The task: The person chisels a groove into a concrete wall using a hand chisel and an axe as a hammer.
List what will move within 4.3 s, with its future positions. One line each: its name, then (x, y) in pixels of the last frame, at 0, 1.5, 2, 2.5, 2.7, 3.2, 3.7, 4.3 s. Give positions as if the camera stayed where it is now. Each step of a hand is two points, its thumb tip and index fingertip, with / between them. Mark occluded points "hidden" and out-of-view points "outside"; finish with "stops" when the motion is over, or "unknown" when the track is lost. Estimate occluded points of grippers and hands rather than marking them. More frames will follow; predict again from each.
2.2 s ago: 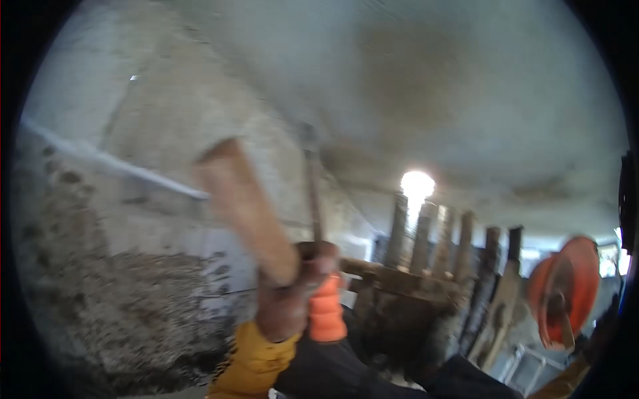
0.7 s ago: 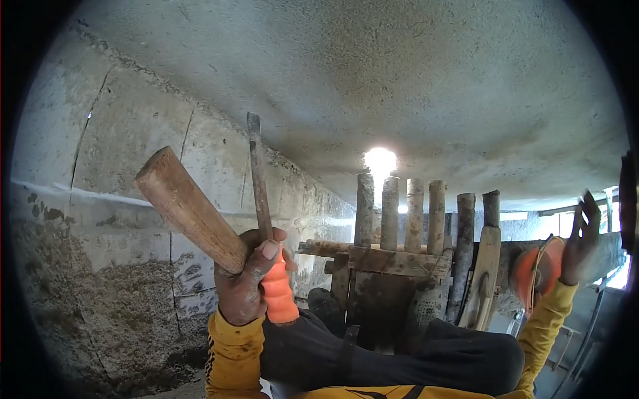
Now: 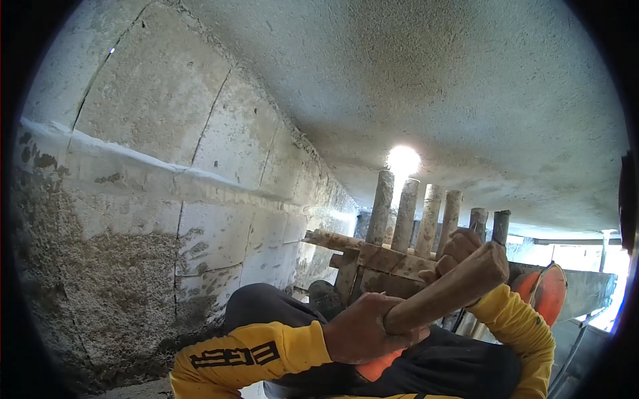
steel chisel with orange handle: (384, 357) (431, 276) (452, 292) (431, 252) (417, 258) (396, 262) (374, 242) (311, 213)
axe with wooden handle: (424, 304) (386, 258) (412, 269) (438, 295) (434, 287) (411, 288) (443, 314) (477, 255)
left hand: (424, 339)/(413, 334) (410, 297)/(411, 291) (432, 318)/(435, 307) (437, 336)/(446, 317) (433, 325)/(437, 312) (426, 310)/(418, 302) (400, 258)/(401, 248) (320, 215)/(319, 214)
right hand: (429, 274)/(440, 264) (457, 226)/(442, 242) (452, 234)/(442, 232) (438, 253)/(432, 243) (488, 222)/(487, 200) (426, 277)/(422, 266) (477, 263)/(487, 265) (479, 283)/(485, 273)

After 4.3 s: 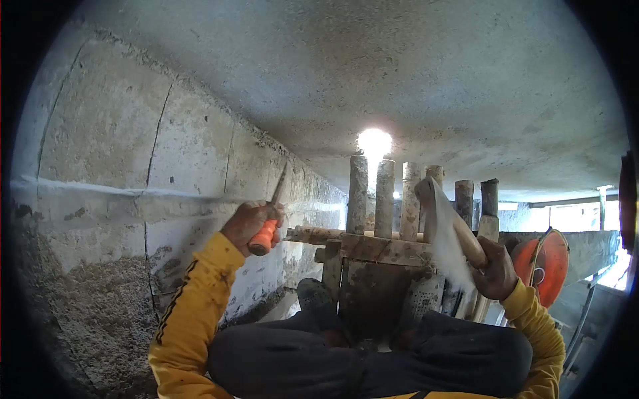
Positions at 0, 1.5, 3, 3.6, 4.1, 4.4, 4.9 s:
steel chisel with orange handle: (273, 213) (285, 212) (283, 212) (283, 211) (281, 210) (279, 211) (286, 214)
axe with wooden handle: (461, 234) (341, 209) (313, 233) (317, 236) (307, 238) (304, 241) (311, 234)
left hand: (281, 214)/(282, 213) (281, 206)/(286, 209) (277, 206)/(281, 207) (274, 208)/(280, 208) (275, 206)/(279, 208) (270, 206)/(275, 208) (285, 210)/(287, 213)
right hand: (467, 266)/(473, 253) (317, 231)/(322, 233) (303, 250)/(310, 249) (300, 249)/(308, 250) (304, 254)/(310, 245) (300, 255)/(307, 246) (299, 249)/(307, 246)

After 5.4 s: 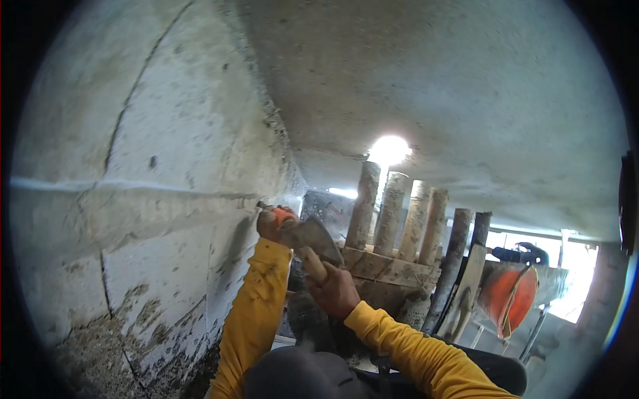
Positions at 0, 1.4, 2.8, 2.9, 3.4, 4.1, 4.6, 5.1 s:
steel chisel with orange handle: (277, 212) (277, 217) (287, 224) (284, 220) (283, 216) (280, 220) (283, 211) (287, 213)
axe with wooden handle: (312, 259) (330, 259) (333, 253) (333, 253) (329, 272) (315, 256) (312, 253) (326, 256)
left hand: (265, 206)/(275, 206) (270, 209)/(278, 210) (283, 218)/(289, 222) (277, 214)/(285, 217) (273, 212)/(284, 213) (272, 216)/(281, 215) (279, 206)/(285, 208) (283, 208)/(287, 210)
right hand: (309, 280)/(316, 266) (316, 270)/(323, 265) (323, 267)/(329, 258) (323, 267)/(329, 258) (315, 283)/(322, 272) (324, 277)/(331, 267) (311, 272)/(317, 261) (313, 270)/(318, 266)

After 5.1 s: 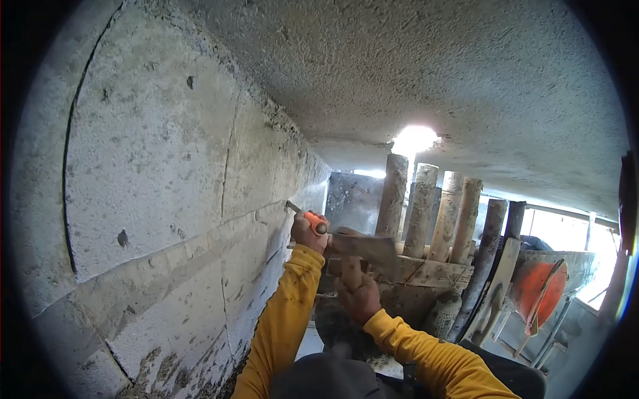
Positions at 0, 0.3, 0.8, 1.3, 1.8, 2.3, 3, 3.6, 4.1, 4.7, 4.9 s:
axe with wooden handle: (351, 267) (355, 255) (378, 253) (373, 265) (330, 269) (346, 278) (348, 266) (356, 264) (364, 258) (368, 262) (369, 262)
right hand: (337, 285)/(344, 278) (344, 278)/(350, 273) (354, 287)/(357, 290) (348, 293)/(354, 291) (342, 299)/(349, 292) (341, 300)/(348, 293) (340, 296)/(350, 289) (345, 292)/(351, 290) (348, 291)/(353, 290) stops

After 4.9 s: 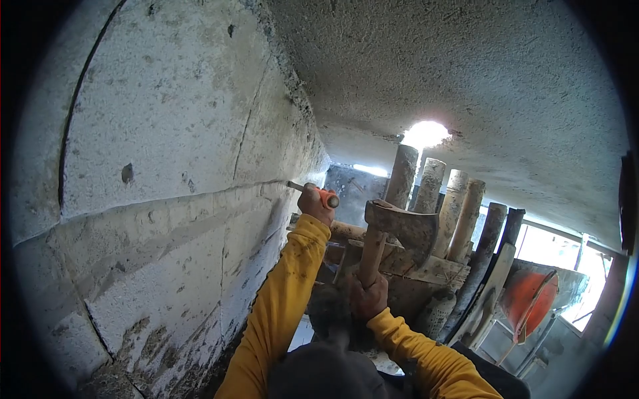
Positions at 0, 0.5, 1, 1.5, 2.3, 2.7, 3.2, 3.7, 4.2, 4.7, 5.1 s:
steel chisel with orange handle: (316, 193) (313, 192) (307, 193) (323, 200) (310, 194) (301, 194) (292, 198) (293, 196) (330, 195) (323, 188) (316, 182)
axe with wooden handle: (372, 249) (367, 252) (340, 246) (362, 242) (361, 252) (333, 249) (319, 251) (326, 243) (374, 228) (375, 223) (345, 219)
left hand: (312, 184)/(314, 188) (307, 183)/(311, 187) (304, 185)/(307, 189) (323, 194)/(325, 196) (305, 185)/(309, 189) (297, 188)/(301, 191) (292, 190)/(297, 192) (296, 188)/(301, 190) (329, 188)/(330, 191) (322, 178)/(325, 181) (323, 174)/(323, 179)
right hand: (350, 278)/(356, 278) (345, 278)/(351, 276) (342, 277)/(350, 273) (349, 275)/(356, 273) (342, 274)/(347, 266) (339, 275)/(346, 269) (340, 284)/(345, 278) (342, 279)/(344, 276) (358, 263)/(361, 262) (358, 258)/(363, 262) (344, 257)/(352, 258)

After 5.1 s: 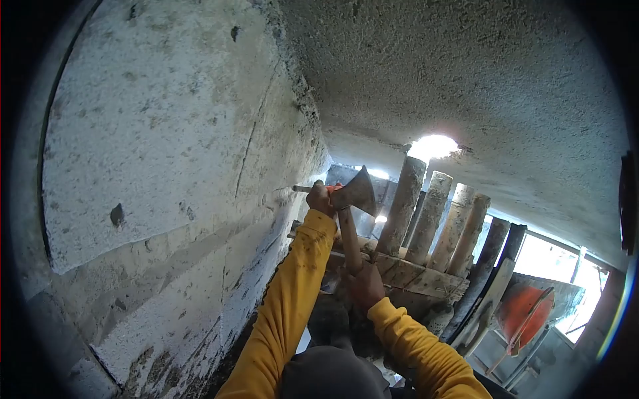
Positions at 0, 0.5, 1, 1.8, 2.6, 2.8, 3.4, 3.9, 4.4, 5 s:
steel chisel with orange handle: (319, 190) (314, 190) (293, 193) (301, 200) (302, 197) (301, 197) (341, 217) (324, 210) (322, 195) (314, 195)
axe with wooden handle: (348, 231) (346, 234) (319, 252) (326, 251) (327, 241) (315, 255) (381, 235) (384, 233) (392, 232) (353, 232)
left hand: (327, 182)/(326, 187) (314, 182)/(315, 186) (293, 181)/(296, 182) (301, 189)/(304, 187) (303, 186)/(305, 186) (302, 184)/(304, 184) (343, 208)/(342, 211) (330, 201)/(330, 206) (329, 183)/(329, 185) (328, 186)/(326, 190)
right hand: (345, 270)/(354, 271) (340, 271)/(348, 271) (338, 284)/(345, 279) (345, 280)/(347, 279) (340, 279)/(342, 278) (341, 287)/(341, 280) (366, 274)/(367, 272) (362, 278)/(367, 278) (360, 274)/(368, 280) (355, 276)/(364, 272)

